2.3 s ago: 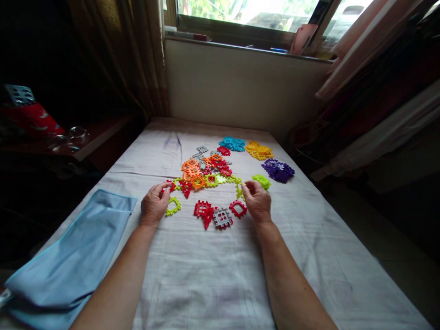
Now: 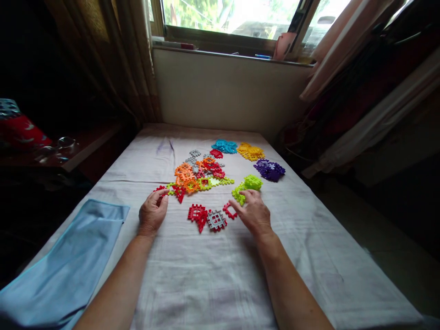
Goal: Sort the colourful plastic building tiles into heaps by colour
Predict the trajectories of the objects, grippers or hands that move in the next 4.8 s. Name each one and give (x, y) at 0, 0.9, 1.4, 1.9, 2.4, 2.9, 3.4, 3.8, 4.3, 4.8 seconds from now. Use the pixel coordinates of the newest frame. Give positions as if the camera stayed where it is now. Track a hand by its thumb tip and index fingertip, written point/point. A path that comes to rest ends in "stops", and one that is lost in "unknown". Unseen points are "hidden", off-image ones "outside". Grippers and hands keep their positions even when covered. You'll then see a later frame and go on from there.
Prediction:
lime green square tile: (205, 183) (205, 183) (203, 186) (201, 189) (236, 190) (241, 192) (241, 192) (241, 192) (241, 192) hidden
grey window tile: (216, 220) (183, 205) hidden hidden hidden hidden (175, 203) stops
red window tile: (196, 213) (189, 209) (189, 210) (186, 210) stops
left hand: (166, 196)/(168, 192) (188, 208)/(189, 195) (192, 214)/(193, 203) (191, 211)/(192, 205) (189, 204)/(191, 195) (188, 191)/(185, 184) (169, 175)/(167, 175) (173, 190)/(172, 186) (170, 192)/(170, 183) (182, 187)/(179, 178)
right hand: (231, 202)/(237, 195) (207, 191)/(203, 185) (213, 190)/(213, 192) (199, 198)/(201, 186) (232, 193)/(235, 183) (239, 194)/(241, 187) (214, 204)/(210, 199) (213, 200)/(209, 200) (214, 199)/(209, 200) (222, 190)/(225, 204)

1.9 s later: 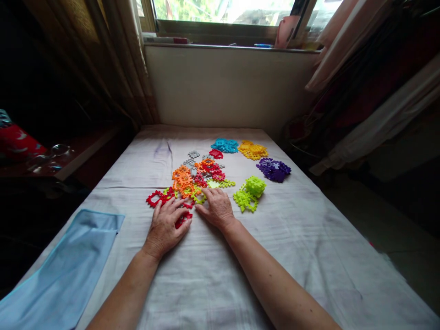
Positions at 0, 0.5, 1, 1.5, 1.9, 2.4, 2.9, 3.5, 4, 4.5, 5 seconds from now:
lime green square tile: (199, 195) (237, 195) (242, 196) (243, 197) (243, 197) (243, 197) hidden hidden hidden hidden hidden
lime green open frame tile: hidden hidden hidden (173, 191) (173, 191) (170, 193) (174, 187) (243, 194) stops
lime green cut-out tile: hidden hidden hidden (192, 187) (192, 187) (192, 187) (192, 187) (192, 187) (190, 187) (189, 187) (213, 186)
bunch of orange tiles: (182, 179) (182, 179) (182, 175) (176, 172) stops
left hand: (189, 219)/(190, 212) (186, 211)/(189, 201) (186, 197)/(184, 189) (166, 180)/(165, 179) (170, 196)/(170, 192) (167, 198)/(168, 188) (180, 193)/(177, 183) (245, 201)/(242, 184) (209, 186)/(205, 181) (193, 192)/(189, 188) (217, 192)/(212, 188)
right hand: (197, 204)/(200, 191) (233, 198)/(236, 187) (241, 199)/(243, 191) (213, 211)/(209, 206) (212, 206)/(208, 206) (214, 205)/(208, 206) (220, 196)/(225, 211) (279, 173)/(271, 179) (278, 172)/(269, 179) (275, 172)/(267, 179) (274, 172)/(266, 179)

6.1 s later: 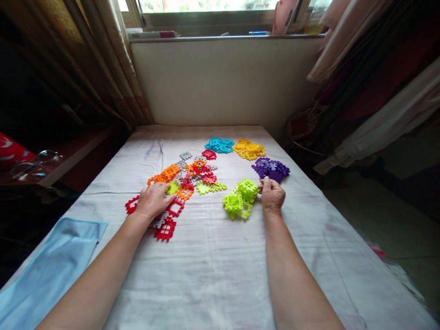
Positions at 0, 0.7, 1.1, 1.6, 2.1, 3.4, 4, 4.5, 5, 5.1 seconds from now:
lime green solid square tile: (173, 188) (181, 191) (232, 200) (234, 203) (234, 203) hidden hidden hidden hidden hidden
lime green solid square tile: (203, 188) (203, 188) (203, 188) (203, 188) (203, 188) (234, 197) (234, 200) (234, 200) hidden hidden
lime green triangle tile: (218, 187) (218, 187) (218, 187) (218, 187) (218, 187) (218, 187) (218, 184) (216, 182) (241, 189) (241, 190)
mixed bunch of red, grey and orange tiles: (198, 171) (198, 171) (198, 171) (197, 169) (186, 165) (184, 168) stops
left hand: (174, 194)/(171, 188) (180, 198)/(179, 190) (229, 208)/(228, 194) (216, 186)/(216, 183) (196, 182)/(195, 175) (236, 201)/(232, 185) (216, 188)/(214, 180) (219, 188)/(213, 183) (246, 202)/(240, 186) (243, 201)/(237, 184)

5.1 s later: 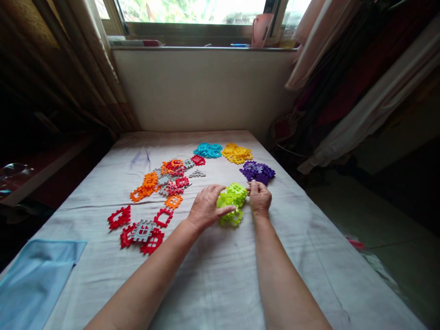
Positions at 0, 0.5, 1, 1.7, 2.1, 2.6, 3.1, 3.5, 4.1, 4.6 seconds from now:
heap of lime green tiles: (232, 204) (225, 202) (217, 186) (219, 172) (222, 168) stops
red open frame tile: (198, 160) (198, 160) (198, 160) (198, 160) (198, 160) (198, 160) (198, 160) (195, 159) (197, 166) (186, 181)
red cut-out tile: (119, 218) (119, 218) (119, 218) (119, 218) (119, 218) (119, 218) (119, 218) (125, 206) (117, 204) (115, 209)
bunch of orange tiles: (145, 187) (145, 187) (145, 187) (145, 187) (145, 187) (145, 187) (145, 187) (145, 187) (135, 186) (135, 191)
mixed bunch of red, grey and orange tiles: (173, 177) (173, 177) (173, 177) (173, 177) (173, 177) (173, 177) (173, 177) (173, 178) (168, 190) (156, 206)
left hand: (232, 207)/(225, 189) (202, 215)/(200, 199) (207, 200)/(208, 187) (210, 179)/(210, 170) (211, 178)/(211, 171) (211, 178)/(209, 172) (186, 200)/(184, 188) (134, 198)/(131, 191) (125, 196)/(126, 190) (126, 196)/(125, 188)
right hand: (254, 178)/(247, 184) (216, 218)/(224, 191) (211, 192)/(217, 174) (211, 182)/(219, 162) (216, 189)/(220, 169) (220, 175)/(222, 166) (196, 177)/(194, 171) (179, 166)/(186, 162) (169, 160)/(176, 157) (151, 187)/(156, 183)

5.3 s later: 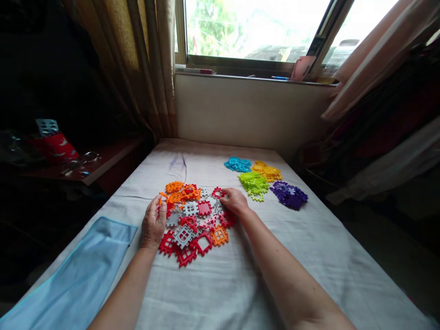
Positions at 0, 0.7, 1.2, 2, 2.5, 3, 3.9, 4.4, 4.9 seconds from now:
red open frame tile: (219, 193) (249, 210) (249, 214) hidden hidden hidden hidden hidden hidden
red window tile: (226, 220) (226, 220) (226, 220) (250, 212) (251, 214) stops
red triangle tile: hidden hidden hidden hidden hidden (212, 225) (258, 210) (255, 212) (255, 214)
left hand: (162, 204)/(161, 196) (159, 201)/(160, 196) (151, 205)/(154, 200) (155, 205)/(156, 199) (156, 205)/(157, 200) (156, 205)/(158, 199) (157, 204)/(159, 199) (160, 206)/(162, 201) (195, 242)/(193, 220)
right hand: (221, 199)/(219, 192) (247, 215)/(249, 206) (245, 219)/(245, 214) (246, 216)/(253, 214) (253, 217)/(259, 216) (214, 230)/(215, 219) (264, 210)/(261, 211) (261, 211)/(258, 211) (199, 256)/(206, 240)

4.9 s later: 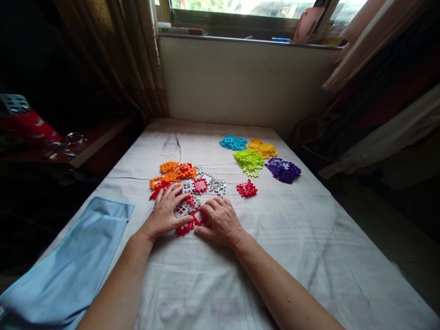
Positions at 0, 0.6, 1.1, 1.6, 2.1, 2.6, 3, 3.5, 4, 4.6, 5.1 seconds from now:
red arch frame tile: (199, 216) (232, 190) (247, 188) stops
grey window tile: (177, 207) (175, 204) (166, 195) stops
red triangle tile: hidden hidden (185, 199) (185, 199) (180, 200) (190, 197) (265, 185) (258, 189) stops
red solid square tile: (200, 185) (200, 185) (200, 185) (200, 185) (200, 185) (200, 185) (200, 185) (200, 185) (200, 185) (203, 187) (210, 194)
left hand: (191, 216)/(189, 196) (183, 207)/(183, 200) (170, 194)/(169, 186) (162, 191)/(162, 185) stops
right hand: (195, 227)/(201, 213) (229, 197)/(233, 188) (247, 188)/(251, 185) (204, 207)/(202, 207) (177, 214)/(178, 212) (200, 198)/(197, 197) (271, 187)/(270, 186) (264, 191)/(262, 189) (220, 190)/(217, 182) (206, 192)/(205, 183) (213, 194)/(215, 185)

